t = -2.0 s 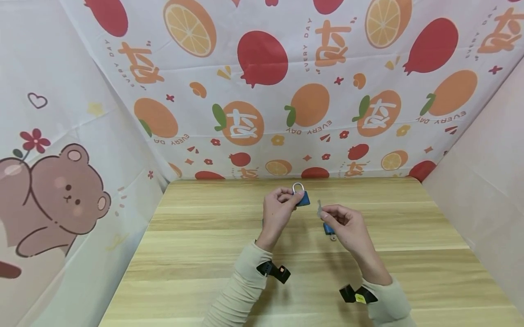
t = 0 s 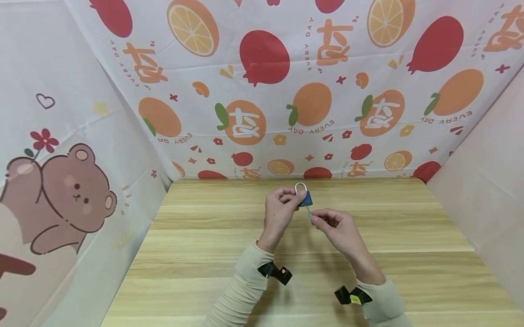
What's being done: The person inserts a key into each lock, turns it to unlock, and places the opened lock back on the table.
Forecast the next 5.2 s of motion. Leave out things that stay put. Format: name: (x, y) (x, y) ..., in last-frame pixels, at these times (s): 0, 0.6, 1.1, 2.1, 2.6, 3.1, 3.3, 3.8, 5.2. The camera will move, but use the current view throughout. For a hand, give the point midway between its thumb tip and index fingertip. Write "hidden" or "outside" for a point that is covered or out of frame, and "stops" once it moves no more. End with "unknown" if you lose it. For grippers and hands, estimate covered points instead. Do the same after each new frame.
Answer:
right hand: (298, 218) (293, 216) (293, 214) (292, 209) (292, 207) (292, 208) (293, 210) (290, 216) (291, 214)

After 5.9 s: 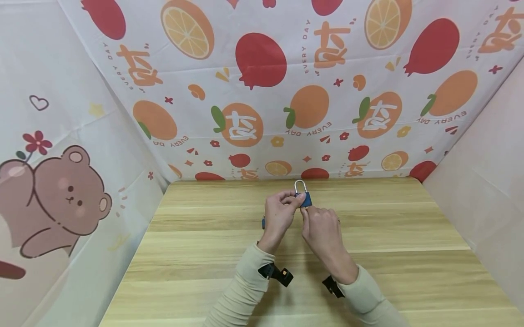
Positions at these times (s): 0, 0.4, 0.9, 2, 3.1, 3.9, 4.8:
right hand: (292, 217) (290, 217) (288, 216) (296, 195) (293, 200) (296, 198) (294, 204)

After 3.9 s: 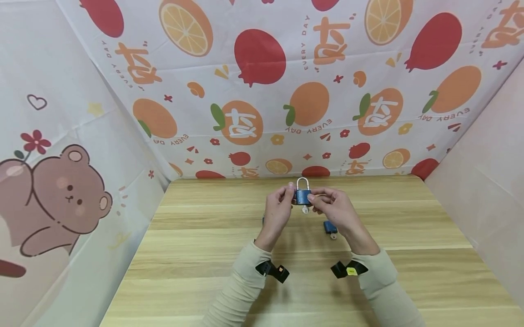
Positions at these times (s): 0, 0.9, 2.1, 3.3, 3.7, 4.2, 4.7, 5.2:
blue padlock with silver shackle: (303, 195) (300, 201) (298, 206) stops
small silver key: (305, 209) (305, 216) (303, 221) stops
right hand: (296, 196) (294, 202) (291, 206) stops

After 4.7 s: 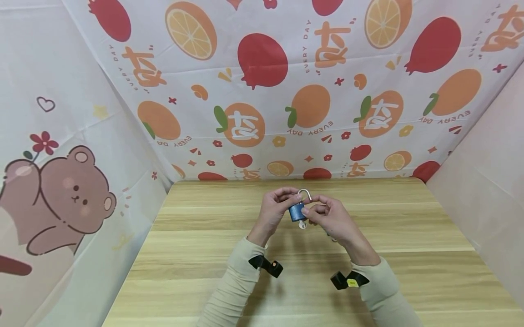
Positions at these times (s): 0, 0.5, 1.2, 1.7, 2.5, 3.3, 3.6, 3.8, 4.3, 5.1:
blue padlock with silver shackle: (297, 210) (300, 209) (299, 205) (300, 206) (301, 208) (300, 215) (300, 217) (300, 218) (300, 221) (299, 224)
small silver key: (302, 224) (302, 222) (301, 218) (302, 219) (303, 219) (302, 226) (302, 229) (303, 230) (303, 233) (302, 236)
left hand: (287, 195) (287, 196) (286, 198) (287, 200) (289, 202) (286, 216) (285, 221) (285, 222) (286, 225) (286, 227)
right hand: (290, 209) (292, 206) (292, 197) (293, 198) (295, 200) (294, 208) (294, 210) (294, 211) (294, 214) (292, 216)

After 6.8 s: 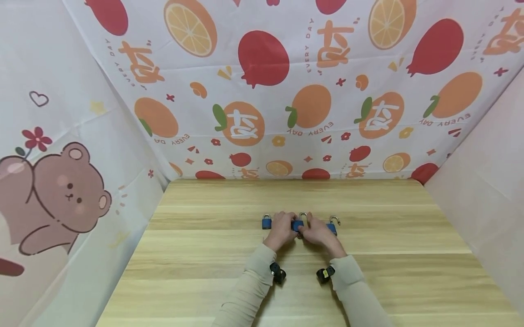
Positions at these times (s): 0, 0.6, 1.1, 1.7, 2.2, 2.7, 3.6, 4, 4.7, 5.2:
left hand: (284, 229) (284, 229) (284, 227) (281, 222) (277, 213) (260, 220) (245, 248) stops
right hand: (291, 220) (292, 220) (293, 218) (295, 209) (291, 203) (292, 202) (317, 207) (323, 208) (328, 211) (328, 214)

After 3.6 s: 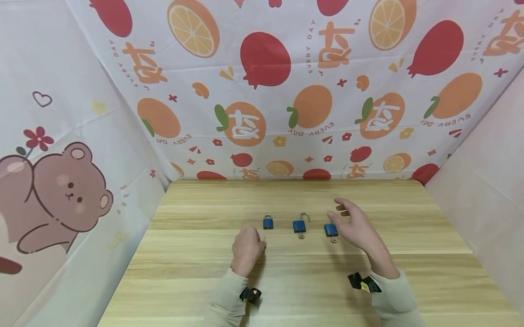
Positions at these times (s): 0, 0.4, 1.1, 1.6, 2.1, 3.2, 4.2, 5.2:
small silver key: (264, 239) (264, 239) (264, 243) (264, 243) (266, 241) (266, 241) (265, 232) (268, 224)
left hand: (247, 247) (248, 251) (246, 249) (245, 249) (245, 249) (249, 249) (251, 236) (257, 228)
right hand: (318, 207) (324, 208) (329, 211) (329, 213) (330, 214) (330, 215) (326, 215) (316, 213)

